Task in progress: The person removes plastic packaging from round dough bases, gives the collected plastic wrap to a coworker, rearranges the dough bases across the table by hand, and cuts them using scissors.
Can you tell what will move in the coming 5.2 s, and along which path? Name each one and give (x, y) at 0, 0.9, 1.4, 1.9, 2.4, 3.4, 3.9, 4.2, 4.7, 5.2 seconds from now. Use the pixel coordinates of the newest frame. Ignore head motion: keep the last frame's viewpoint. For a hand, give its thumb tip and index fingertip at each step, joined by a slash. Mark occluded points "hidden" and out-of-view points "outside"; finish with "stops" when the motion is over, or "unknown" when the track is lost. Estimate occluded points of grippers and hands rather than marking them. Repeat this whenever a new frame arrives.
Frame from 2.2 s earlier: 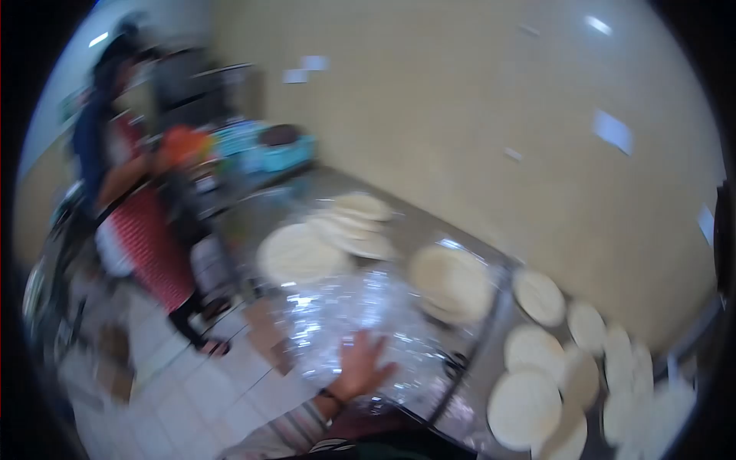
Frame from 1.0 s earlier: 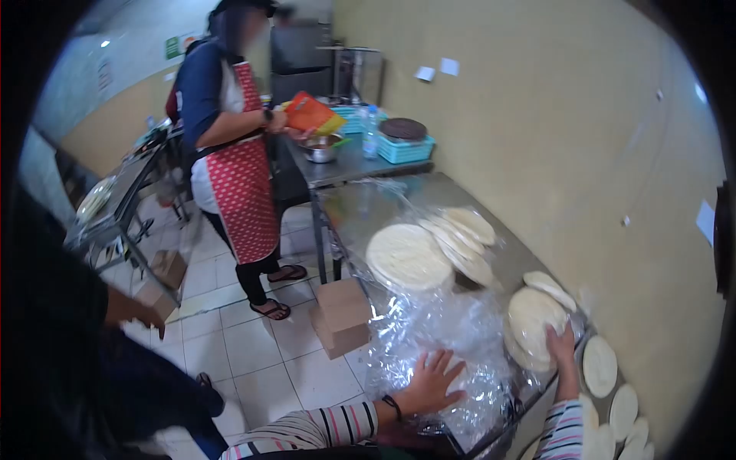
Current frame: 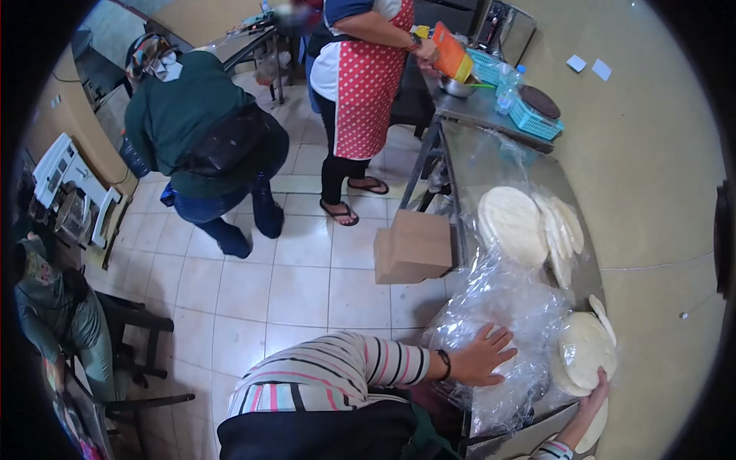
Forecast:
round dough base: (587, 350) outside outside outside outside outside (505, 459) (507, 459) (502, 449) (493, 459)
clear plastic wrapper: (585, 350) outside outside outside outside outside outside outside outside outside
left hand: (500, 379)/(514, 349) (503, 378)/(518, 358) (508, 407)/(527, 388) outside outside outside outside outside/(528, 453) (523, 457)/(539, 444) outside/(542, 453)
right hand: (601, 368)/(602, 363) outside outside outside outside outside outside outside outside outside

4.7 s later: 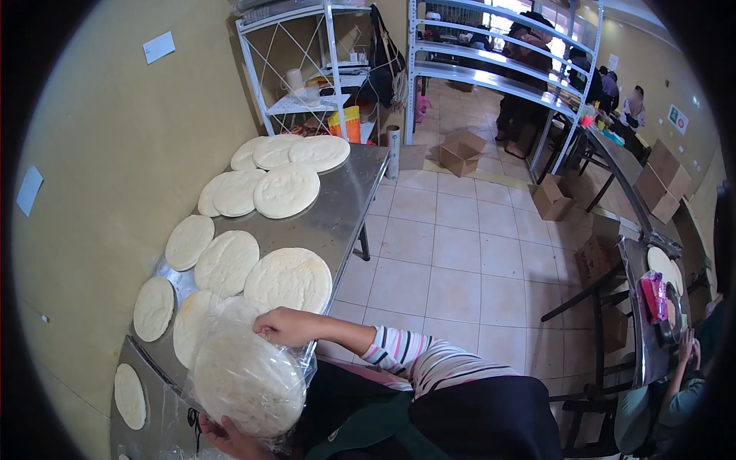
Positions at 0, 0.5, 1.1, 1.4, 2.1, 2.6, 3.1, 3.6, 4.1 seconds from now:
round dough base: (247, 382) (258, 396) (269, 380) (269, 357) (125, 306) (149, 380) stops
clear plastic wrapper: (246, 368) (240, 379) (215, 384) (221, 381) (220, 397) (217, 401) outside outside outside
clear plastic wrapper: hidden hidden hidden hidden hidden (224, 383) (234, 371) (243, 354) (203, 381)
left hand: (222, 418)/(204, 412) (219, 444)/(200, 428) (184, 425)/(186, 421) (190, 419)/(194, 418) (223, 419)/(219, 416) (237, 420)/(229, 415) outside outside outside
right hand: (265, 337)/(261, 334) (283, 347)/(262, 333) (252, 377)/(234, 351) (263, 358)/(246, 337) (131, 345)/(106, 334) (202, 365)/(192, 360) (192, 315)/(199, 315) (193, 299)/(190, 291) outside

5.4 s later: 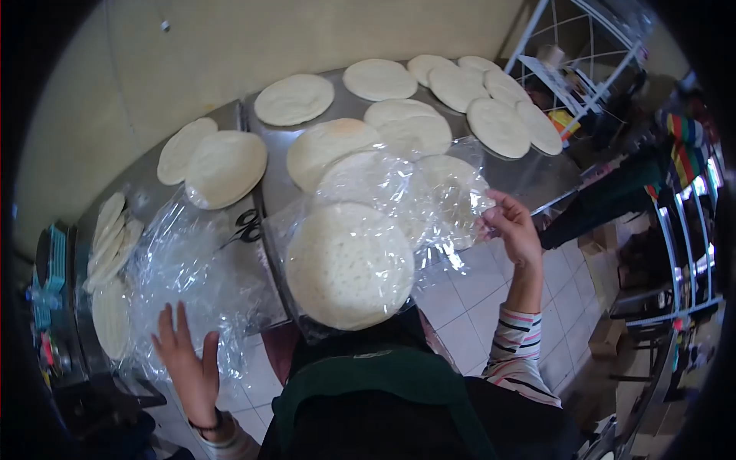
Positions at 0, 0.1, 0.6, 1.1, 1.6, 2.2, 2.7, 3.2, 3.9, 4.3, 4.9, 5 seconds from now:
round dough base: (350, 264) (350, 264) (350, 264) (350, 264) (350, 264) (350, 264) (350, 264) (350, 264) (360, 280) stops
clear plastic wrapper: (397, 224) (404, 226) (421, 234) (411, 223) (411, 225) (417, 214) (412, 235) (395, 230) (403, 244) (407, 247) (417, 234) (419, 235)
left hand: (219, 333)/(187, 307) (241, 346)/(210, 315) (460, 226)/(454, 228) (444, 210)/(442, 227) (433, 222)/(436, 236) (436, 219)/(427, 215) (409, 220)/(401, 215) (369, 247)/(359, 221) (329, 290)/(301, 267) (329, 290)/(301, 265) (437, 251)/(428, 229) (433, 249)/(425, 229)
right hand: (487, 211)/(484, 201) (491, 212)/(489, 205) (490, 235)/(478, 227) (469, 222)/(464, 226) (470, 218)/(469, 222) (480, 214)/(480, 214) (509, 204)/(502, 189) (453, 234)/(451, 220) (455, 229)/(453, 201) (454, 250)/(449, 239) (445, 254)/(446, 236) (447, 258)/(446, 237)

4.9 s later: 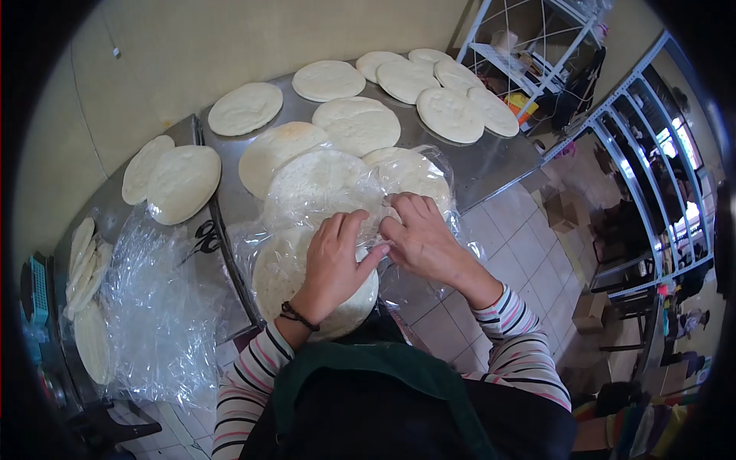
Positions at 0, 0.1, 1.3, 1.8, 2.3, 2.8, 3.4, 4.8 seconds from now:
clear plastic wrapper: (362, 230) (365, 231) (373, 219) (374, 216) (371, 217) (373, 234) (354, 234) (319, 209)
left hand: (380, 245)/(369, 224) (378, 243)/(367, 224) (387, 250)/(392, 239) (360, 237)/(364, 218) (360, 215)/(360, 189) (345, 237)/(326, 201) (343, 243)/(335, 240) (283, 142)/(279, 143)
right hand: (390, 247)/(387, 229) (393, 250)/(388, 229) (408, 176)/(416, 188) (415, 154)/(414, 157) (421, 188)/(418, 179) (420, 179)/(422, 182) (425, 178)/(428, 181) (339, 216)/(333, 207)

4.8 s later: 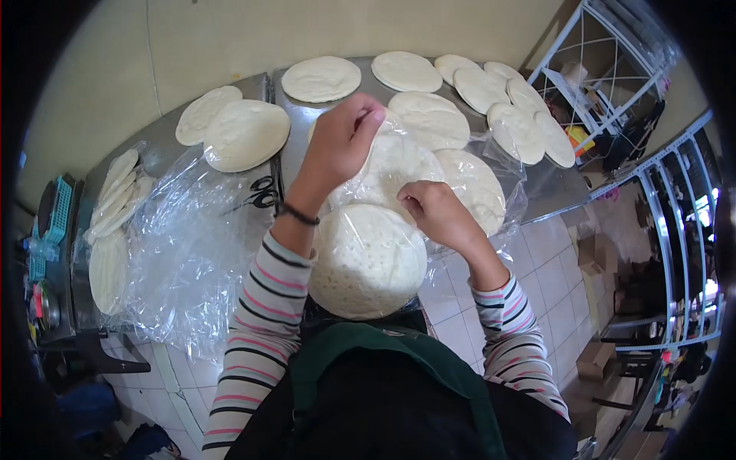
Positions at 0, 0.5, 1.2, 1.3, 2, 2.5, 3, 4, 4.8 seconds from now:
round dough base: (365, 261) (366, 263) (409, 259) (424, 231) (396, 101) (204, 122) stops
round dough base: (391, 172) (391, 172) (391, 172) (391, 172) (391, 172) (391, 172) (391, 172) (396, 228) (392, 242)
clear plastic wrapper: (397, 190) (379, 226) (300, 262) (264, 268) (212, 249) (189, 266) (199, 256) hidden hidden
clear plastic wrapper: (384, 172) (384, 172) (384, 172) (384, 172) (384, 172) (384, 172) (384, 172) (394, 225) (396, 239)
left hand: (381, 117)/(375, 117) (320, 250)/(302, 228) (202, 268)/(194, 256) (153, 285)/(145, 280) (124, 248)/(125, 249) (117, 299)/(116, 300) (195, 280)/(177, 262) (365, 292)/(354, 254) (394, 257)/(375, 214)
right hand: (410, 202)/(406, 192) (414, 230)/(402, 227) (436, 279)/(424, 226) (467, 247)/(455, 186) (431, 131)/(437, 87) (149, 206)/(102, 172) (214, 292)/(182, 278) (420, 285)/(416, 275) (398, 315)/(388, 300)

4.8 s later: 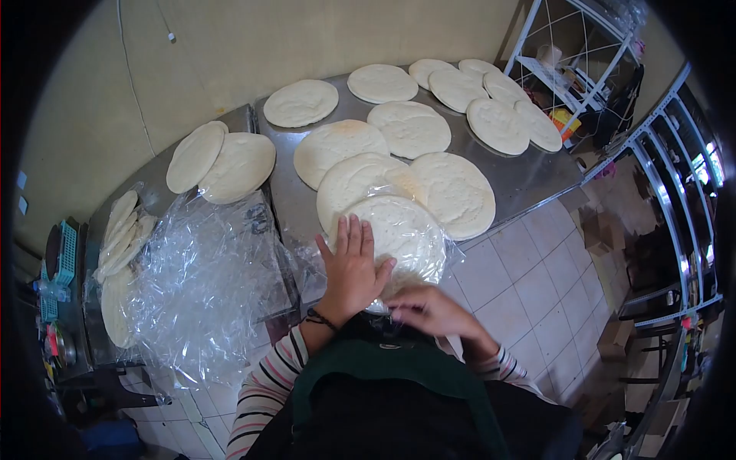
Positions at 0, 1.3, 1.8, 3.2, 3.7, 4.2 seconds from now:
round dough base: (389, 251) (406, 251) hidden (402, 246) (449, 268) (469, 289)
clear plastic wrapper: (391, 247) (417, 240) (419, 232) (415, 229) (472, 256) (487, 277)
right hand: (398, 319)/(387, 307) (476, 212)/(474, 215) (465, 223)/(459, 216) (466, 230)/(466, 231) (424, 231)/(427, 222) (434, 273)/(425, 250)

